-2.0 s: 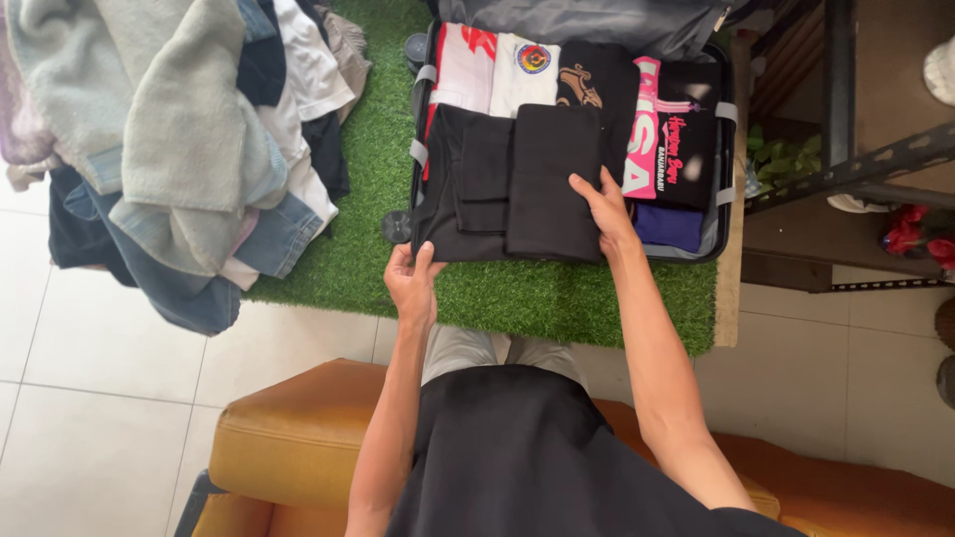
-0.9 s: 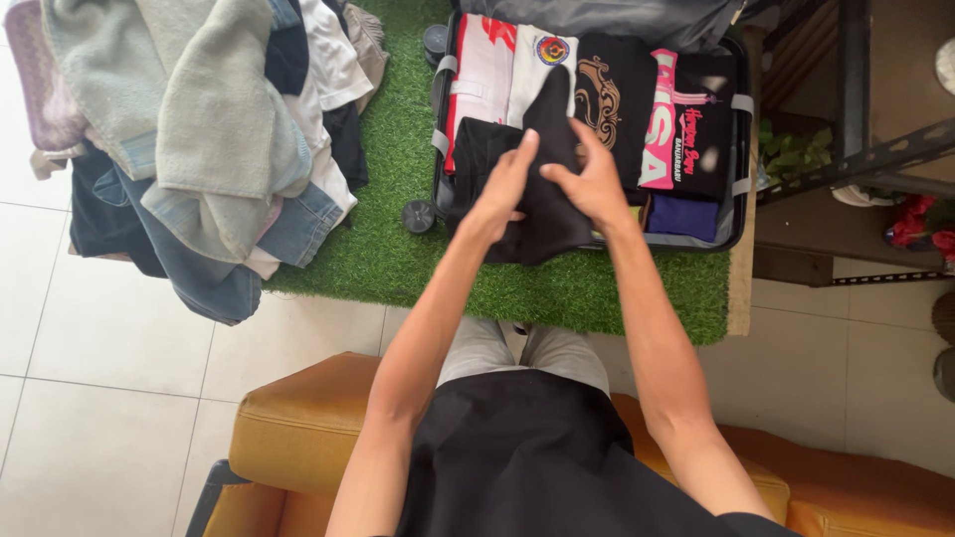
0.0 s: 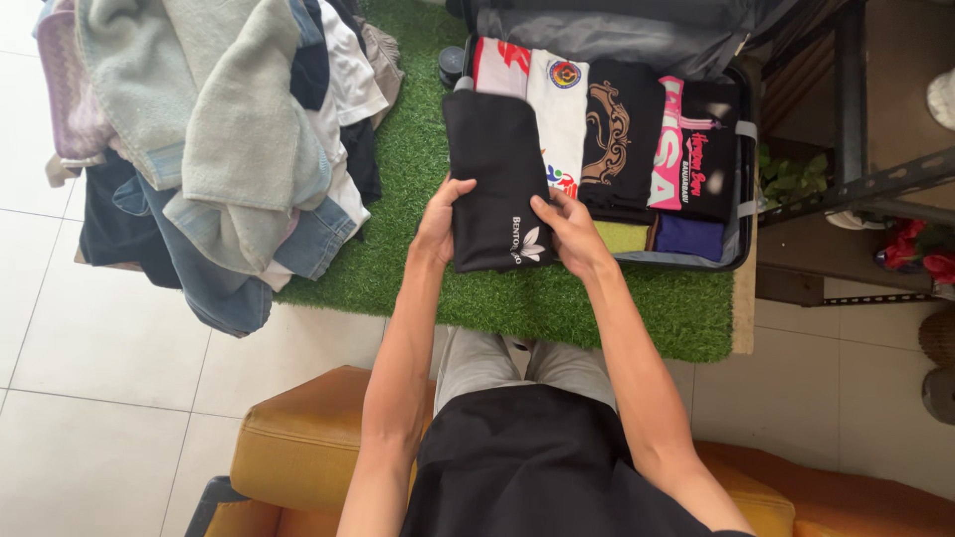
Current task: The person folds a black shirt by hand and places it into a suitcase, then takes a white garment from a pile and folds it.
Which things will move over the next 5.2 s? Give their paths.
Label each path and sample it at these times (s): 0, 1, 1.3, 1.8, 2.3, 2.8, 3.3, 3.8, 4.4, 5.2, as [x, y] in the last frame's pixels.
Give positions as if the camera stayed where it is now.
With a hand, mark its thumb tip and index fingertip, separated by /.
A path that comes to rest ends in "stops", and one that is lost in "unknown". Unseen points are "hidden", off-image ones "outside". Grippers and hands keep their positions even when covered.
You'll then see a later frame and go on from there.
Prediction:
black shirt with white leaf logo: [497, 182] [540, 118] [579, 129] [595, 120] [619, 131] [624, 137] [590, 144] [587, 144] [586, 137] [603, 108]
left hand: [472, 184]/[481, 163] [541, 151]/[544, 125] [508, 135]/[535, 117] [529, 130]/[507, 79] [572, 183]/[574, 110] [556, 137]/[554, 97] [538, 105]/[522, 94] [533, 103]/[529, 101] [533, 107]/[526, 87] [556, 60]/[554, 28]
right hand: [533, 200]/[526, 199] [626, 128]/[612, 116] [663, 109]/[636, 111] [669, 107]/[659, 88] [685, 115]/[691, 90] [697, 120]/[701, 101] [684, 107]/[678, 111] [688, 118]/[692, 120] [666, 113]/[663, 115] [632, 126]/[621, 103]

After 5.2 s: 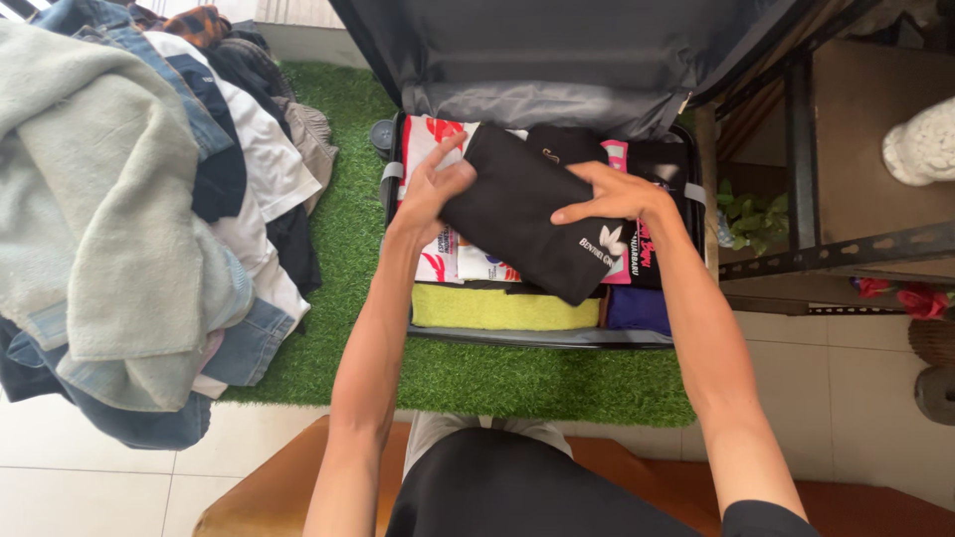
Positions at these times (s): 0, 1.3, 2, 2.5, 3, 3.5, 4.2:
black shirt with white leaf logo: [530, 212] [439, 191] [440, 187] [446, 191] [450, 188] [443, 190] [441, 192]
left hand: [469, 178]/[469, 133] [414, 230]/[388, 182] [404, 227]/[387, 189] [443, 186]/[412, 150] [449, 161]/[420, 127] [448, 155]/[419, 116] [396, 260]/[409, 233]
right hand: [561, 227]/[553, 193] [454, 211]/[472, 174] [455, 225]/[472, 201] [469, 149]/[492, 147] [471, 156]/[492, 143] [453, 211]/[488, 172] [457, 258]/[476, 231]

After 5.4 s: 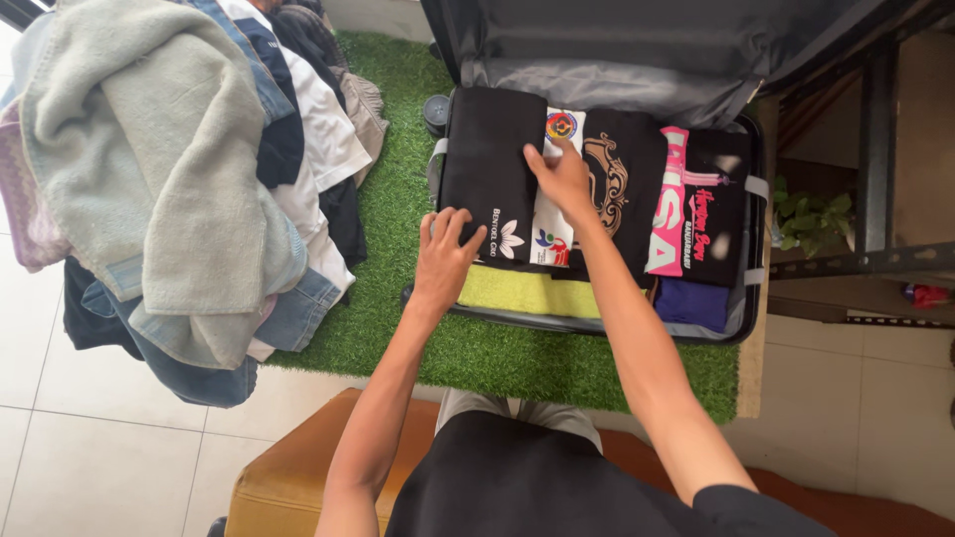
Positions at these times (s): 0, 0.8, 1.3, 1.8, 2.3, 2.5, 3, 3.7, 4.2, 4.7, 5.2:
pale whitish-green towel: [157, 172] [157, 172] [157, 172] [157, 172] [157, 172] [157, 172] [157, 172] [157, 172] [172, 184] [201, 203] [449, 299]
left hand: [473, 251]/[478, 226] [479, 257]/[481, 244] [494, 130]/[473, 89] [492, 142]/[469, 104] [516, 176]/[493, 131] [544, 215]/[534, 161] [524, 240]/[503, 198] [486, 244]/[470, 215] [263, 263]/[177, 234] [322, 306]/[291, 285] [541, 357]/[520, 316]
right hand: [526, 151]/[555, 141] [521, 110]/[540, 102] [494, 148]/[504, 107] [507, 148]/[520, 114] [563, 178]/[575, 147] [603, 224]/[620, 196] [615, 269]/[648, 232] [616, 272]/[651, 235] [625, 278]/[657, 241] [624, 283]/[645, 257] [538, 240]/[499, 251]

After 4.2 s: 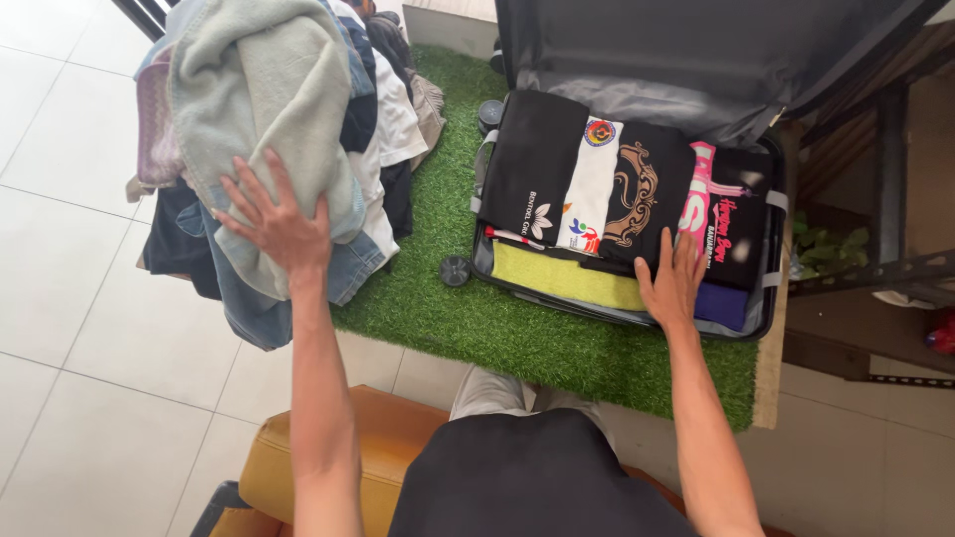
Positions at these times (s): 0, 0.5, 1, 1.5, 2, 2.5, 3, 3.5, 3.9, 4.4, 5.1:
pale whitish-green towel: [261, 134] [288, 140] [477, 262] [528, 295] [518, 318] [554, 312] [558, 312] [647, 307] [641, 248] [653, 212] [637, 200]
left hand: [327, 194]/[269, 151] [377, 216]/[354, 197] [558, 292]/[543, 249] [479, 240]/[461, 216] [544, 317]/[568, 284] [540, 264]/[563, 249] [449, 259]/[455, 254] [474, 202]/[480, 190] [502, 100]/[497, 95] [531, 57]/[530, 67] [531, 64]/[523, 51]
right hand: [639, 261]/[671, 229] [638, 256]/[658, 234] [562, 201]/[528, 210] [589, 273]/[563, 244] [603, 305]/[585, 294] [638, 269]/[652, 259] [706, 302]/[700, 293] [868, 280]/[855, 268] [866, 213]/[870, 211] [875, 128]/[856, 130] [812, 131]/[811, 136]

